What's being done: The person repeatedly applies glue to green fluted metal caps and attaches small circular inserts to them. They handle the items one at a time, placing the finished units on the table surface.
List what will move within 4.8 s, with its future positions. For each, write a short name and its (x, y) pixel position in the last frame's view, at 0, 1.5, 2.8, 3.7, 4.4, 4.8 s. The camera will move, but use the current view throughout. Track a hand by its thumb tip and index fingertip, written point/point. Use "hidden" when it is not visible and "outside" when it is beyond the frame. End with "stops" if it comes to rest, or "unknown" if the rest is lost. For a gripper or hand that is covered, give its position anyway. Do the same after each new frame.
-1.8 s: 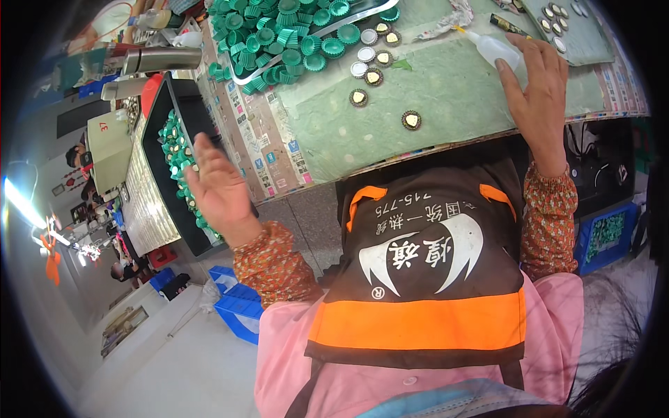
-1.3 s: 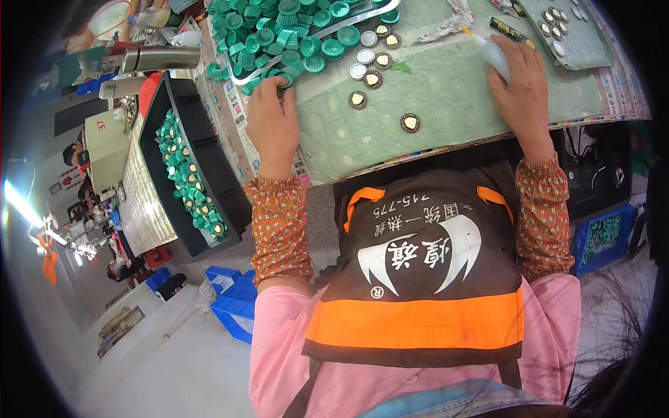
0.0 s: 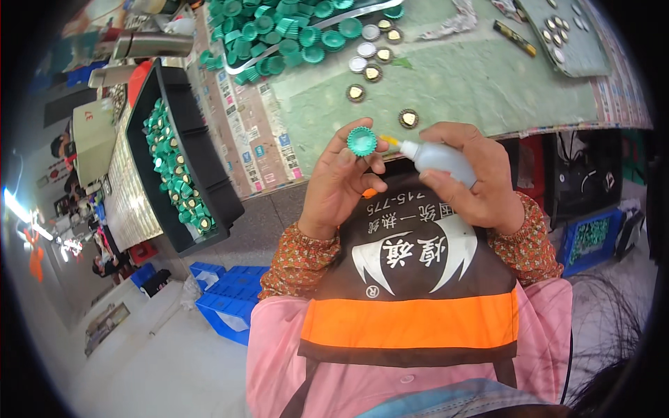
white glue bottle with yellow nozzle: (441, 161) (484, 95) (500, 58) stops
green fluted cap: (362, 141) (357, 141) (334, 124) (348, 136) (369, 144) (376, 151)
round brown insert with cream heart: (373, 73) (373, 73) hidden (434, 95) (386, 147) (384, 152)
left hand: (349, 151)/(363, 118) (352, 148)/(356, 131) (332, 138)/(326, 108) (334, 143)/(348, 119) (358, 150)/(370, 124) (365, 158)/(375, 131)
right hand: (427, 175)/(431, 135) (477, 97)/(481, 79) (376, 81)/(374, 66) (445, 105)/(445, 85) (397, 160)/(394, 133) (396, 169)/(393, 139)

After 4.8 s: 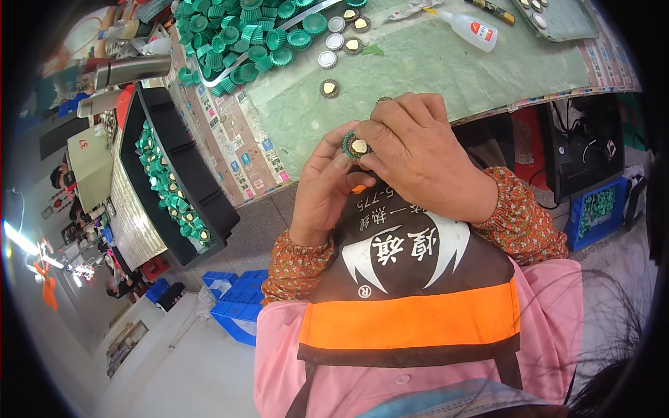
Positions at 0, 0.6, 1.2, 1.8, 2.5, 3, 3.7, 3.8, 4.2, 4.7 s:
white glue bottle with yellow nozzle: (474, 31) (474, 31) (474, 31) (471, 30) (416, 71) (404, 93) (477, 67) (483, 67) (429, 94) (424, 109)
crumpled stained tissue: (415, 7) (415, 7) (415, 7) (415, 7) (360, 29) (366, 51) (400, 29) stops
green fluted cap: hidden hidden hidden hidden (345, 98) (383, 118) (377, 48) (380, 51) (399, 120) (368, 130)
left hand: (345, 154)/(354, 125) (355, 157)/(361, 129) (357, 156)/(356, 142) (195, 146)/(193, 124) (342, 114)/(344, 102) (384, 136)/(375, 103) (375, 50)/(375, 34) (380, 56)/(378, 36) (401, 136)/(393, 98) (363, 142)/(367, 113)
right hand: (376, 162)/(367, 132) (372, 170)/(368, 145) (371, 160)/(379, 146) (473, 37)/(477, 5) (402, 84)/(403, 71) (389, 108)/(394, 93) (463, 72)/(468, 53) (466, 73)/(468, 52) (409, 110)/(415, 85) (413, 124)/(414, 93)

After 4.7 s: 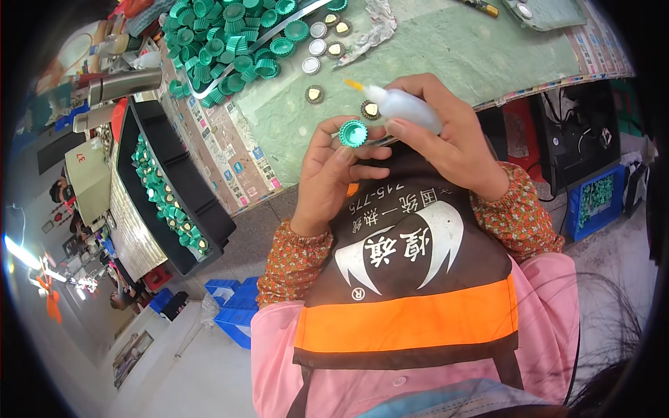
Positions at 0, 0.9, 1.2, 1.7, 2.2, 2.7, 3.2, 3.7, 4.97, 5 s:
white glue bottle with yellow nozzle: (407, 110) (406, 166) (405, 164) (439, 84) (442, 61) (429, 49) (438, 48) stops
green fluted cap: (353, 134) (345, 147) (345, 146) (331, 149) (324, 149) (295, 136) (301, 137) (320, 140) (347, 153) (347, 153)
round brown insert with cream heart: (371, 109) (371, 109) (371, 109) (371, 109) (371, 109) (371, 109) (373, 108) (372, 108) (351, 154) (351, 154)
left hand: (349, 146)/(352, 116) (341, 161)/(341, 126) (340, 158)/(343, 131) (330, 159)/(325, 138) (337, 159)/(314, 127) (307, 153)/(294, 111) (278, 141)/(294, 111) (309, 150)/(318, 119) (335, 159)/(346, 133) (336, 158)/(346, 132)
right hand: (395, 125)/(396, 94) (389, 177)/(397, 154) (390, 172)/(396, 151) (428, 90)/(431, 69) (435, 69)/(436, 42) (429, 56)/(428, 36) (384, 121)/(382, 101) (384, 116)/(378, 99) (367, 169)/(357, 145) (368, 170)/(358, 145)

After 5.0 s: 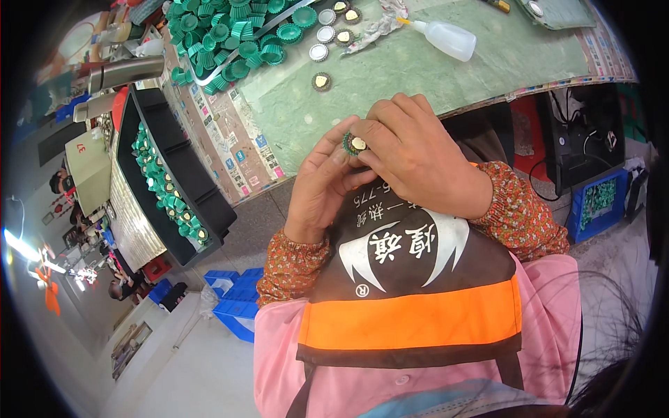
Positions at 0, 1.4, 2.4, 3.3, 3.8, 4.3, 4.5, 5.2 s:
white glue bottle with yellow nozzle: (450, 40) (450, 40) (450, 40) (449, 37) (451, 37) (373, 100) (385, 98) (407, 124)
green fluted cap: hidden hidden hidden hidden (238, 72) (346, 124) (363, 125) (337, 131)
left hand: (342, 148)/(353, 121) (352, 149)/(357, 133) (355, 153)/(359, 140) (158, 183)/(160, 157) (243, 74)/(232, 68) (342, 121)/(338, 107) (357, 137)/(359, 109) (325, 143)/(342, 109)
right hand: (374, 160)/(365, 135) (372, 157)/(369, 135) (376, 145)/(376, 149) (454, 39)/(460, 11) (456, 48)/(449, 13) (356, 119)/(358, 89) (367, 121)/(371, 98) (398, 140)/(396, 107)

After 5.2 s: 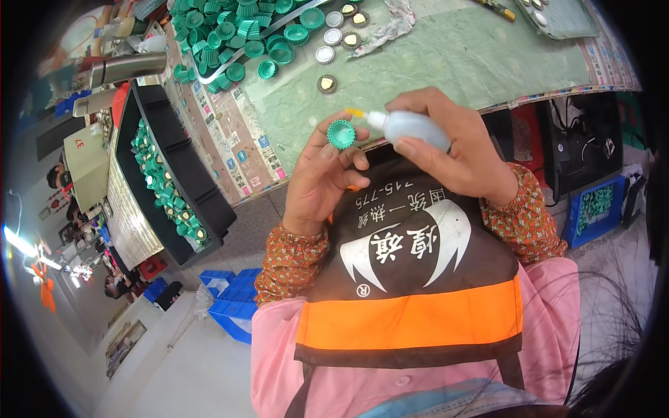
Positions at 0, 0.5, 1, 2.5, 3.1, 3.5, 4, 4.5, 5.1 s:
white glue bottle with yellow nozzle: (413, 130) (411, 167) (418, 156) (407, 158) (463, 57) (454, 46) stops
green fluted cap: (341, 134) (351, 141) (352, 140) (340, 144) (336, 138) (334, 136) (307, 128) (319, 139) (346, 149)
round brown insert with cream heart: (327, 84) (327, 84) (327, 84) (327, 84) (327, 84) (327, 84) (327, 84) (345, 98) (356, 148)
left hand: (329, 146)/(346, 112) (341, 149)/(352, 114) (336, 145)/(359, 126) (348, 158)/(331, 129) (343, 155)/(327, 128) (341, 149)/(324, 121) (311, 142)/(298, 112) (308, 152)/(315, 121) (333, 154)/(348, 128)
right hand: (403, 146)/(402, 113) (397, 175)/(399, 152) (403, 165)/(408, 144) (395, 165)/(398, 143) (455, 63)/(456, 42) (452, 51)/(452, 29) (365, 85)/(353, 72) (358, 106)/(349, 88) (371, 162)/(367, 141)

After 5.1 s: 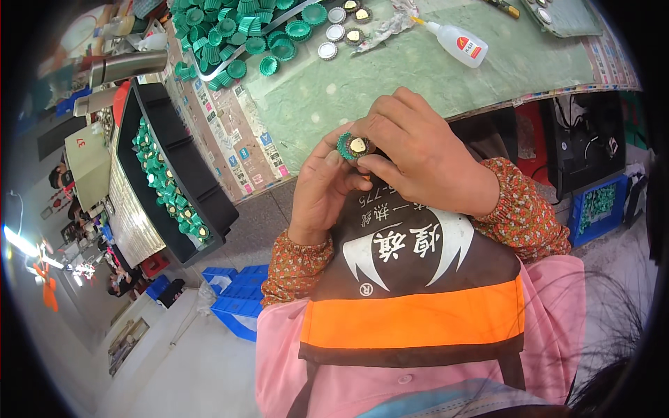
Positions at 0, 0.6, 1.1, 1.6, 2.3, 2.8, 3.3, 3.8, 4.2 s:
white glue bottle with yellow nozzle: (461, 45) (461, 45) (461, 45) (461, 45) (461, 45) (458, 45) (464, 52) (384, 97) (392, 108)
green fluted cap: (269, 66) (269, 66) (269, 66) (269, 66) (269, 66) (269, 66) (267, 75) (352, 113) (369, 140)
left hand: (335, 151)/(350, 124) (340, 153)/(358, 128) (351, 153)/(357, 133) (355, 157)/(354, 142) (350, 154)/(353, 144) (200, 137)/(201, 117) (273, 76)/(259, 69) (354, 119)/(348, 101) (350, 137)/(362, 118)
right hand: (373, 159)/(369, 138) (373, 165)/(372, 143) (366, 166)/(366, 148) (369, 163)/(380, 151) (368, 160)/(377, 152) (460, 53)/(464, 20) (458, 57)/(462, 33) (367, 116)/(372, 87) (377, 129)/(378, 103)

